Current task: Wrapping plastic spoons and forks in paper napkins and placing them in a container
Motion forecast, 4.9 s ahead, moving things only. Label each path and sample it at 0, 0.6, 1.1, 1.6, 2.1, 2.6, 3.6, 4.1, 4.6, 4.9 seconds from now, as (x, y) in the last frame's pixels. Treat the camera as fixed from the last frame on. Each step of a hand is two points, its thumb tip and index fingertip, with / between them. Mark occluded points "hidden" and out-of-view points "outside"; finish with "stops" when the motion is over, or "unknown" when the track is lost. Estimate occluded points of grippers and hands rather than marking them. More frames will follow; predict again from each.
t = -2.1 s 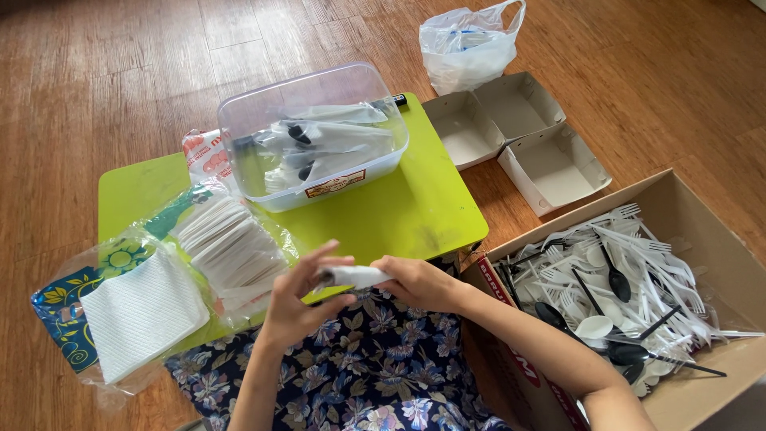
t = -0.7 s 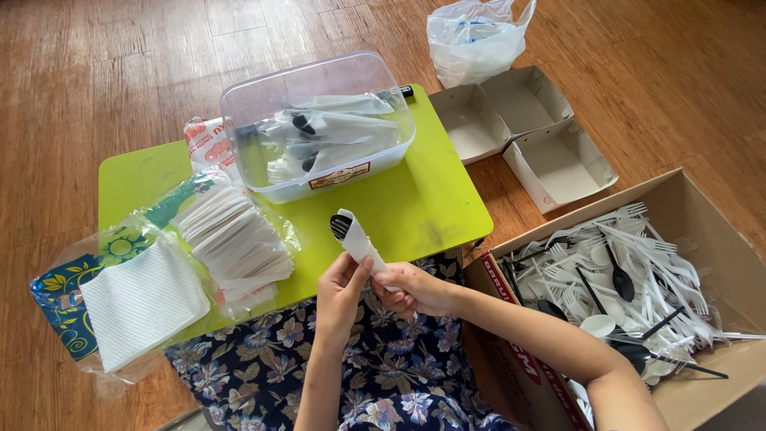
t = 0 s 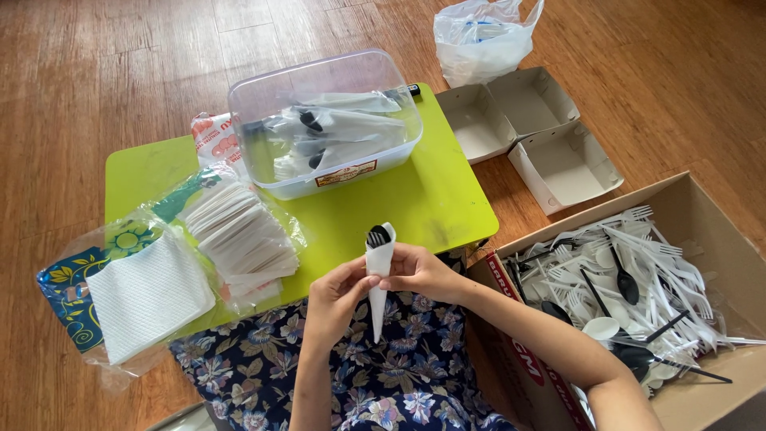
napkin-wrapped black cutlery: (378, 271) (392, 271) (398, 255) (399, 258) (408, 244) (410, 229) (418, 236) (416, 231) stops
left hand: (379, 278)/(373, 253) (397, 309)/(381, 247) (382, 287)/(391, 254) (390, 288)/(399, 274) (362, 285)/(375, 290) (363, 266)/(358, 252) (365, 271)/(364, 258) (368, 267)/(360, 253) (370, 266)/(368, 265) (366, 265)/(367, 261)
right hand: (374, 286)/(369, 264) (386, 290)/(385, 273) (389, 275)/(381, 258) (389, 274)/(387, 242) (414, 242)/(414, 219) (427, 224)/(432, 203) (430, 230)/(433, 207) (425, 229)/(432, 208) (408, 235)/(414, 214) (408, 228)/(417, 211)

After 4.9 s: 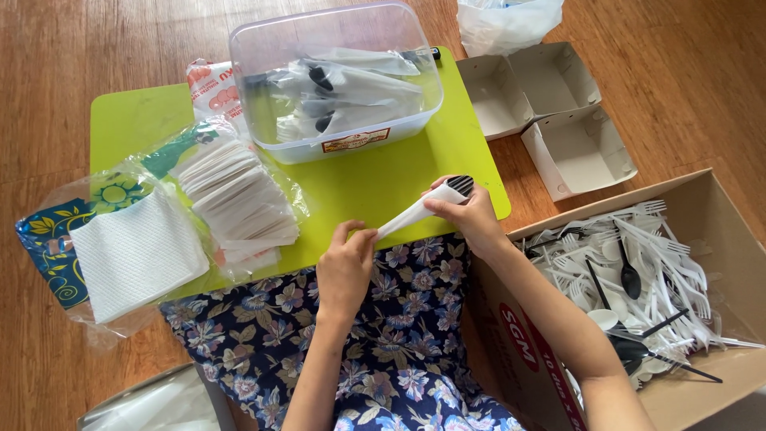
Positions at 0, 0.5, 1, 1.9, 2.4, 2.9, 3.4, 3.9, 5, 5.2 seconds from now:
napkin-wrapped black cutlery: (424, 207) (424, 207) (426, 208) (423, 212) (422, 214) (422, 215) (423, 212) (423, 216) (418, 237) (413, 244)
clear plastic sleeve: hidden hidden hidden (410, 371) (361, 274) (356, 298) (355, 302) (353, 314) (360, 312) (360, 315)
left hand: (374, 240)/(375, 236) (317, 298)/(312, 280) (253, 292)/(258, 280) (400, 370)/(423, 351) (356, 278)/(361, 264) (367, 282)/(368, 272) (362, 274)/(364, 267) (372, 274)/(367, 266) (377, 273)/(355, 245) (383, 274)/(364, 250)
right hand: (422, 205)/(433, 187) (429, 201)/(435, 188) (429, 203)/(436, 186) (430, 205)/(435, 193) (431, 207)/(435, 194) (429, 208)/(434, 195) (430, 208)/(436, 193) (426, 212)/(433, 192) (420, 242)/(424, 217) (416, 248)/(417, 224)

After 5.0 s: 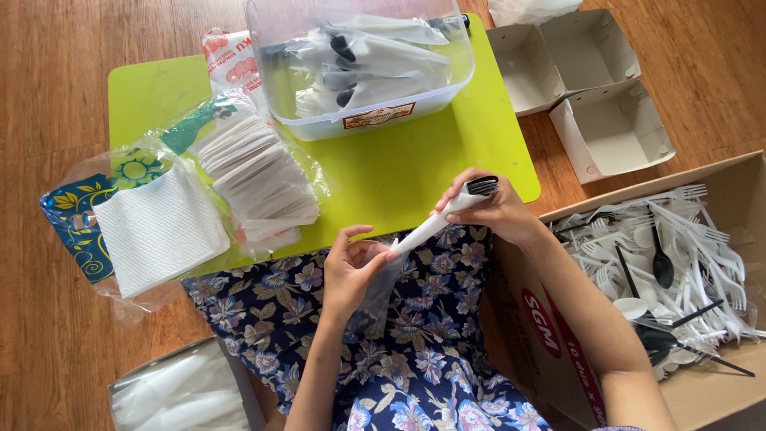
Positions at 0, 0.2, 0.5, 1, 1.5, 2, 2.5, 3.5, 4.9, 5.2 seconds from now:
napkin-wrapped black cutlery: (440, 218) (435, 225) (430, 238) (421, 251) (417, 254) (406, 269) (395, 280) (377, 302) (403, 232) (403, 209)
clear plastic sleeve: (377, 293) (377, 297) (399, 282) (398, 284) (395, 291) (394, 292) (388, 293) (377, 302) (402, 244) (399, 221)
left hand: (395, 255)/(372, 226) (402, 256)/(382, 230) (410, 254)/(396, 237) (407, 255)/(405, 257) (405, 255)/(416, 244) (403, 250)/(409, 233) (396, 246)/(403, 229) (390, 253)/(399, 232) (364, 193)/(370, 172) (360, 187)/(365, 165)
right hand: (442, 224)/(448, 198) (438, 230)/(440, 205) (425, 248)/(422, 225) (426, 256)/(415, 237) (428, 245)/(411, 200) (417, 230)/(405, 223) (409, 246)/(401, 239) (411, 261)/(407, 257) (408, 269)/(393, 234) (421, 253)/(415, 247)

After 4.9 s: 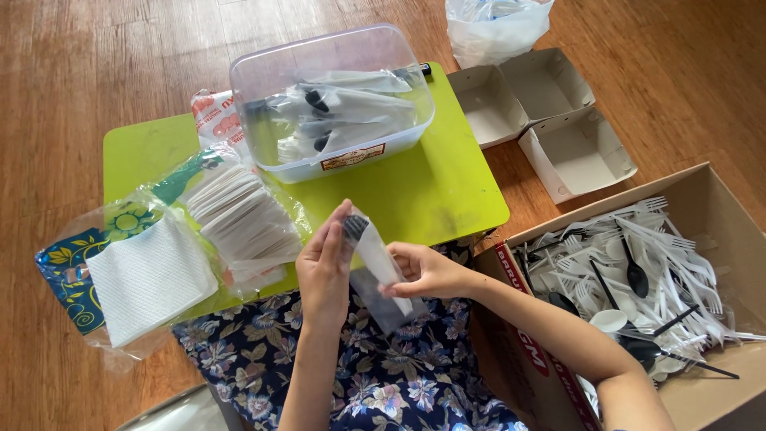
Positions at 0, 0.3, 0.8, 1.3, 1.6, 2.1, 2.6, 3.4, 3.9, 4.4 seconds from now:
napkin-wrapped black cutlery: (378, 261) (376, 240) (372, 230) (365, 223) (369, 208) (380, 184) (391, 182) (345, 81) (350, 110) (351, 119)
clear plastic sleeve: (378, 273) (374, 252) (367, 238) (361, 231) (367, 216) (378, 195) (388, 193) (344, 92) (350, 117) (352, 125)
left hand: (337, 228)/(343, 209) (334, 223)/(337, 202) (321, 206)/(318, 203) (300, 195)/(304, 196) (303, 182)/(307, 181) (309, 159)/(314, 157) (318, 174)/(322, 173) (281, 64)/(261, 65) (314, 105)/(300, 89) (223, 294)/(218, 284)
right hand: (386, 296)/(370, 264) (398, 280)/(392, 274) (402, 263)/(399, 259) (400, 251)/(398, 238) (409, 234)/(413, 226) (437, 206)/(441, 208) (453, 189)/(452, 193) (397, 90)/(397, 72) (371, 111)/(392, 120) (284, 242)/(292, 243)

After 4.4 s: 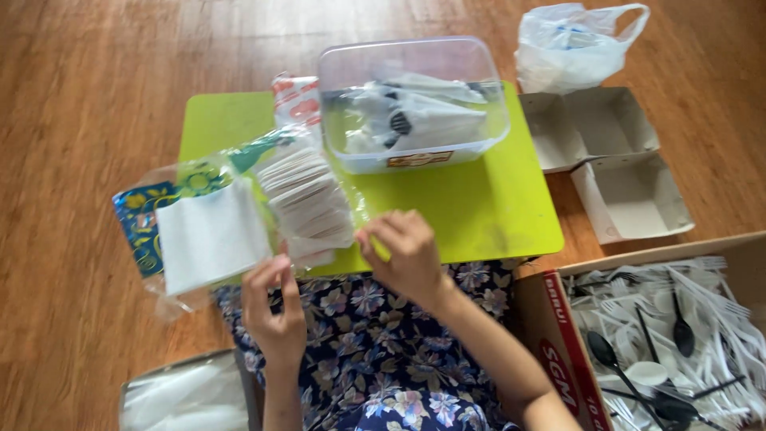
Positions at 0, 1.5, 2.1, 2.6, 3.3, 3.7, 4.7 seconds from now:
white paper napkin: (213, 236) (214, 239) (228, 258) (465, 211) (429, 215) (426, 216) (408, 224)
left hand: (288, 273)/(286, 263) (241, 306)/(211, 287) (238, 317)/(220, 299) (406, 306)/(408, 294) (426, 274)/(424, 246) (433, 278)/(424, 246) (652, 293)/(694, 259)
right hand: (357, 236)/(361, 238) (225, 279)/(227, 275) (282, 253)/(271, 236) (481, 257)/(475, 250) (465, 260)/(453, 244) (603, 326)/(590, 300) (694, 307)/(687, 298)

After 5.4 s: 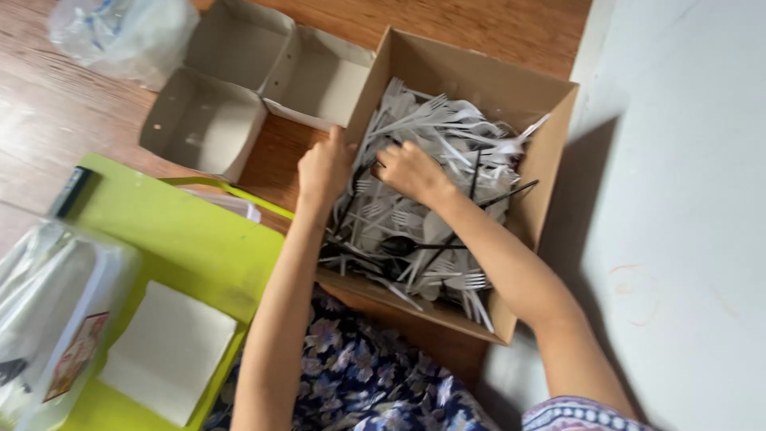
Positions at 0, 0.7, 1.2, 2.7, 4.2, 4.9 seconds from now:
black plastic spoon: (416, 160) (416, 160) hidden (406, 144) (354, 197) (350, 194)
black plastic fork: hidden hidden hidden (377, 198) (362, 202) (368, 198)
left hand: (355, 148)/(339, 141) (417, 218)/(412, 222) (395, 240)/(393, 241) (371, 203)/(373, 195) (342, 190)/(342, 183) (342, 190)/(331, 171)
right hand: (388, 169)/(385, 173) (418, 122)/(413, 117) (405, 127)/(389, 117) (424, 163)/(422, 147) (385, 195)/(391, 193) (368, 192)/(360, 186)

